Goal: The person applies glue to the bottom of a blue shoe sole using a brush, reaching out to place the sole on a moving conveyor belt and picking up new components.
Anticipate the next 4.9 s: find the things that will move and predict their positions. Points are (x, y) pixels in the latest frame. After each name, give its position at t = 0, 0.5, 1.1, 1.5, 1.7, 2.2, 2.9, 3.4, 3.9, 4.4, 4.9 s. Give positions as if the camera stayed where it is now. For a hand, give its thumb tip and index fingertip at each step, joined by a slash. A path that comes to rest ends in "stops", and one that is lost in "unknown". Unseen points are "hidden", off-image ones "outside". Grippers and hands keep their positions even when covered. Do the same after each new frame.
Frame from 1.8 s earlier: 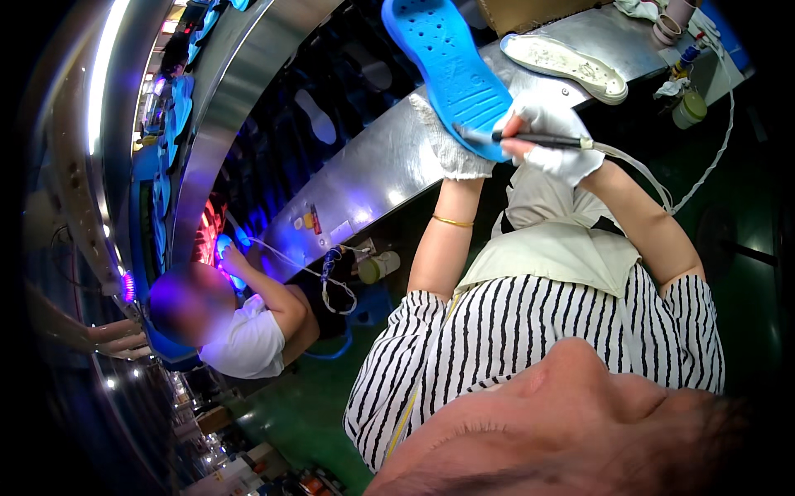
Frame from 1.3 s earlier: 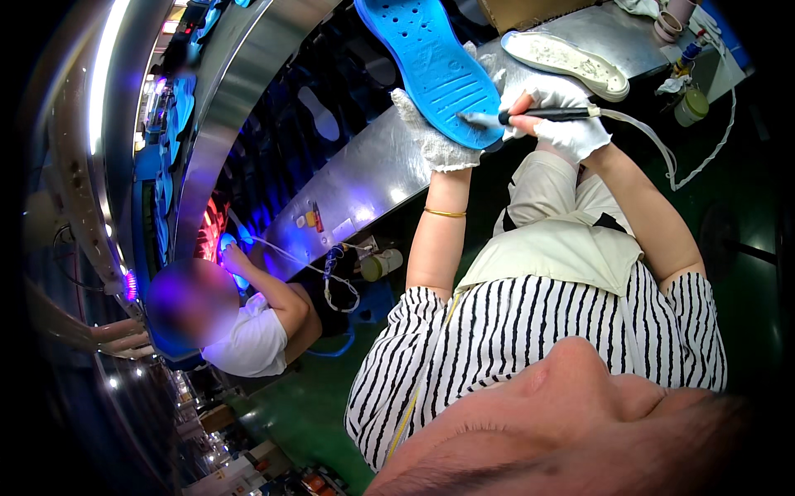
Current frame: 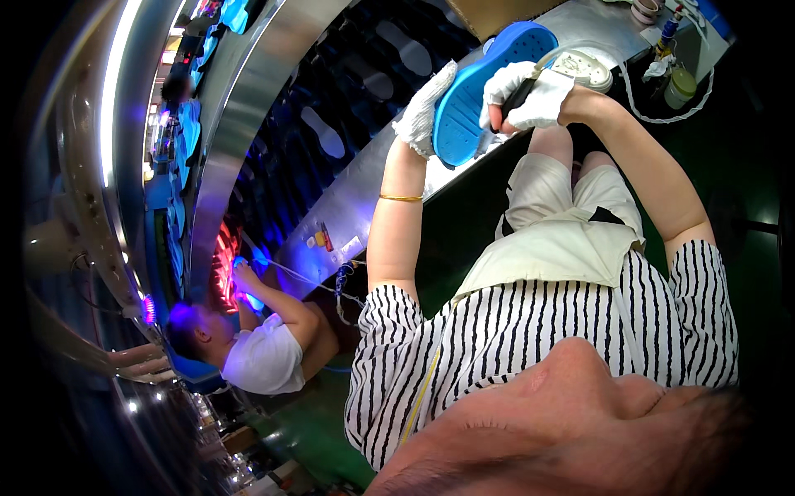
black glue brush with hose: (519, 97) (531, 86) (517, 99) (510, 42) (499, 62) (539, 74) (570, 65) (556, 82) (532, 100) (494, 137) (514, 146)
blue shoe sole: (482, 87) (479, 86) (443, 74) (459, 80) (451, 78) (423, 49) outside stops
blue shoe sole: (235, 14) (235, 14) (235, 14) (235, 14) (235, 14) (235, 14) outside (224, 66) (466, 174) (485, 155) (474, 160)
left hand: (446, 67)/(474, 78) (439, 63)/(475, 74) (402, 95)/(444, 72) (414, 96)/(459, 73) (403, 95)/(451, 68) (375, 65)/(431, 46) (275, 2)/outside (148, 151)/(160, 115) (387, 141)/(450, 111) (418, 128)/(456, 105) (404, 133)/(443, 105)
right hand: (510, 135)/(502, 128) (528, 115)/(521, 106) (478, 111)/(480, 110) (482, 41)/(479, 46) (476, 60)/(478, 59) (522, 67)/(517, 61) (555, 73)/(556, 59) (535, 88)/(537, 69) (518, 109)/(523, 96) (471, 137)/(472, 126) (490, 161)/(493, 149)

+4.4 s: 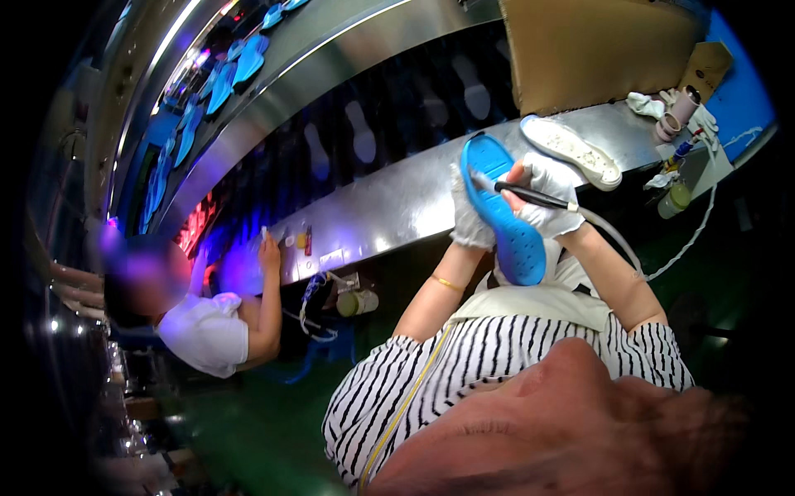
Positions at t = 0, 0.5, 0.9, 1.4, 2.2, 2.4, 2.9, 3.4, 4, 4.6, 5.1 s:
black glue brush with hose: (528, 195) (537, 208) (552, 220) (537, 219) (541, 203) (540, 196) (531, 195) (557, 170) (545, 161) (533, 204) (551, 172)
blue shoe sole: (502, 211) (486, 213) (488, 216) (463, 163) (485, 148) (493, 153) (486, 154) (456, 125) (507, 196) (486, 183) (488, 156)
left hand: (454, 168)/(493, 160) (440, 167)/(480, 156) (469, 181)/(517, 182) (433, 167)/(488, 146) (441, 160)/(494, 136) (463, 137)/(502, 135) (487, 120)/(495, 134) (420, 109)/(462, 108) (472, 169)/(510, 162) (443, 157)/(477, 144) (437, 164)/(487, 141)
right hand: (508, 188)/(514, 179) (513, 214)/(519, 205) (528, 227)/(532, 219) (516, 222)/(518, 212) (527, 222)/(525, 214) (528, 215)/(525, 210) (525, 203)/(522, 200) (537, 185)/(537, 179) (526, 163)/(533, 155) (517, 210)/(516, 197) (530, 176)/(531, 169)

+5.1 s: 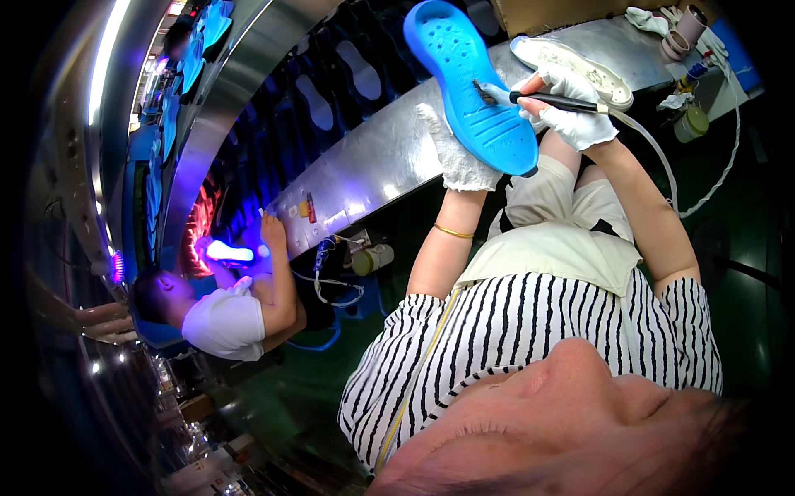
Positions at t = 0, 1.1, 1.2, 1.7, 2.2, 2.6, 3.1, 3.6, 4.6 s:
black glue brush with hose: (549, 100) (542, 135) (541, 155) (521, 133) (546, 106) (574, 87) (542, 103) (549, 41) (589, 86)
blue shoe sole: (472, 89) (445, 60) (440, 60) (488, 66) (508, 94) (501, 85) (476, 83) (495, 80) outside
left hand: (413, 110)/(467, 73) (390, 78)/(442, 40) (386, 76)/(442, 39) (437, 49)/(474, 56) (475, 55)/(498, 78) (453, 54)/(492, 74) (441, 85)/(484, 72) (444, 83)/(499, 74) outside
right hand: (524, 107)/(524, 98) (521, 152)/(518, 143) (521, 166)/(518, 159) (511, 146)/(504, 140) (536, 132)/(528, 125) (551, 111)/(549, 105) (516, 110)/(517, 105) (523, 45)/(526, 40) (565, 87)/(571, 79)

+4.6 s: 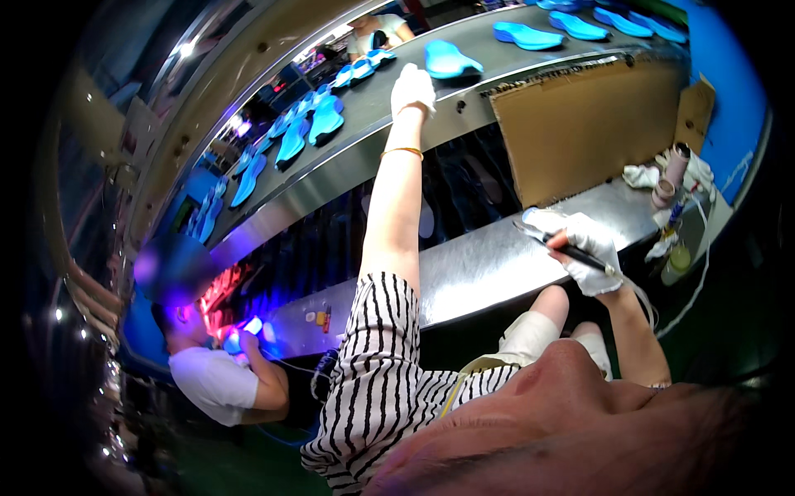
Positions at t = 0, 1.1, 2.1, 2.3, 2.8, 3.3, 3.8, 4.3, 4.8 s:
black glue brush with hose: (571, 250) (565, 251) (521, 275) (509, 306) (541, 315) (525, 308) (534, 287) (525, 289) (538, 274)
blue shoe sole: (325, 120) (409, 262) (488, 300) (483, 301) (496, 304) (450, 259) (445, 237) (495, 244) (493, 249)
left hand: (423, 76)/(416, 68) (332, 217)/(362, 226) (440, 263)/(486, 253) (437, 260)/(482, 253) (464, 291)/(505, 289) (422, 264)/(473, 234) (405, 268)/(470, 220) (487, 226)/(500, 231) (493, 217)/(503, 228)
right hand: (555, 252)/(559, 245) (544, 252)/(548, 235) (503, 282)/(507, 266) (498, 308)/(500, 300) (523, 317)/(527, 310) (506, 315)/(506, 306) (515, 294)/(516, 286) (514, 301)/(511, 295) (523, 291)/(522, 285)

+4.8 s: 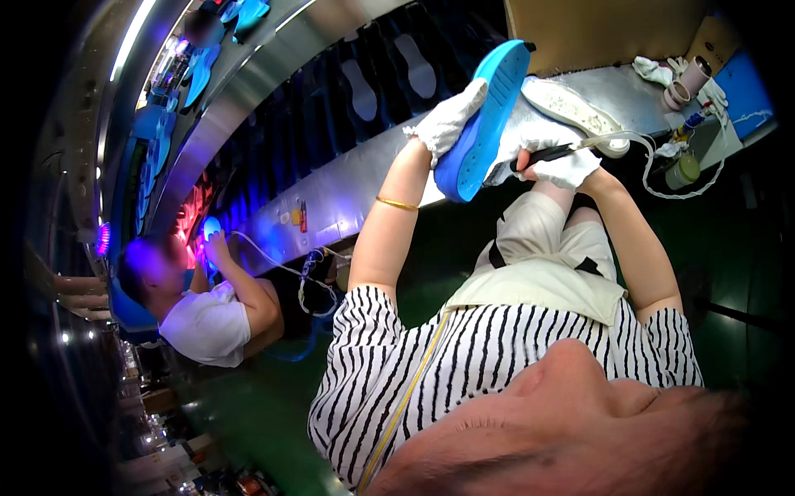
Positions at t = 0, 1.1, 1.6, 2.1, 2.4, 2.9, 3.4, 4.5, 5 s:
black glue brush with hose: (544, 155) (532, 146) (527, 149) (519, 175) (545, 131) (524, 173) (534, 148) (531, 129) (544, 114)
blue shoe sole: (484, 122) (493, 161) (483, 149) (460, 125) (468, 112) (447, 89) (451, 83) (512, 102) (485, 84)
left hand: (483, 83)/(493, 97) (448, 135)/(493, 124) (436, 124)/(477, 112) (406, 108)/(461, 94) (403, 132)/(469, 98) (399, 121)/(453, 81) (395, 100)/(459, 68) (482, 72)/(507, 91) (436, 73)/(485, 75)
right hand: (526, 174)/(524, 167) (507, 143)/(510, 131) (507, 155)/(507, 143) (497, 179)/(498, 167) (520, 134)/(519, 126) (500, 173)/(502, 166) (510, 163)/(511, 155) (519, 151)/(519, 145) (526, 129)/(530, 124)

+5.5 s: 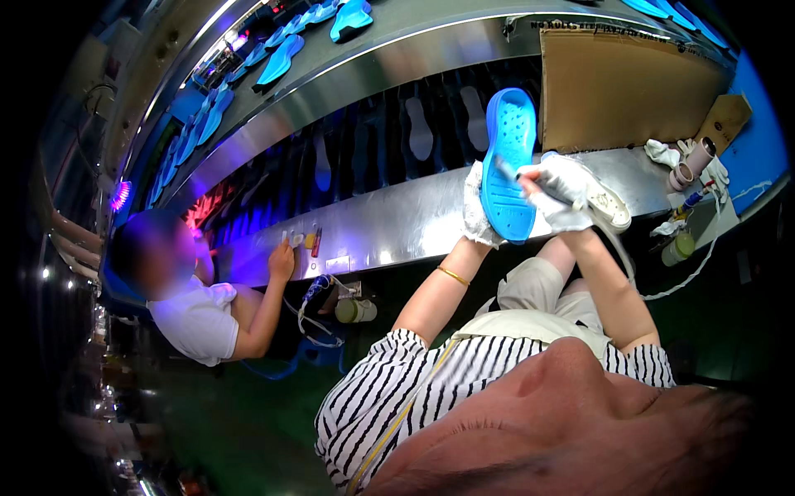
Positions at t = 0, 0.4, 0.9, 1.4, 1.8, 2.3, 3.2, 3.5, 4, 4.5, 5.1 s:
black glue brush with hose: (544, 186) (561, 165) (549, 202) (595, 180) (635, 185) (612, 188) (599, 200) (571, 216) (542, 209) (516, 249) (543, 227)
blue shoe sole: (509, 165) (517, 171) (491, 151) (500, 122) outside outside outside outside outside outside hidden
blue shoe sole: (352, 19) (352, 19) (352, 19) (352, 19) (352, 19) (351, 7) (434, 251) (476, 255) (497, 244) (484, 242) (485, 206)
left hand: (473, 162)/(511, 157) (482, 170)/(523, 165) (458, 149)/(505, 148) (448, 111)/(502, 115) (475, 4)/(469, 1) (374, 30)/(374, 23) (391, 135)/(405, 178) (435, 201)/(495, 198) (457, 196)/(500, 188) (449, 194)/(497, 193) (450, 197)/(507, 196)
right hand: (524, 187)/(525, 183) (540, 151)/(542, 151) (539, 203)/(538, 195) (577, 178)/(576, 172) (617, 177)/(626, 168) (592, 189)/(598, 177) (578, 195)/(587, 177) (552, 218)/(558, 203) (515, 213)/(520, 201) (505, 250)/(508, 243) (524, 238)/(524, 233)

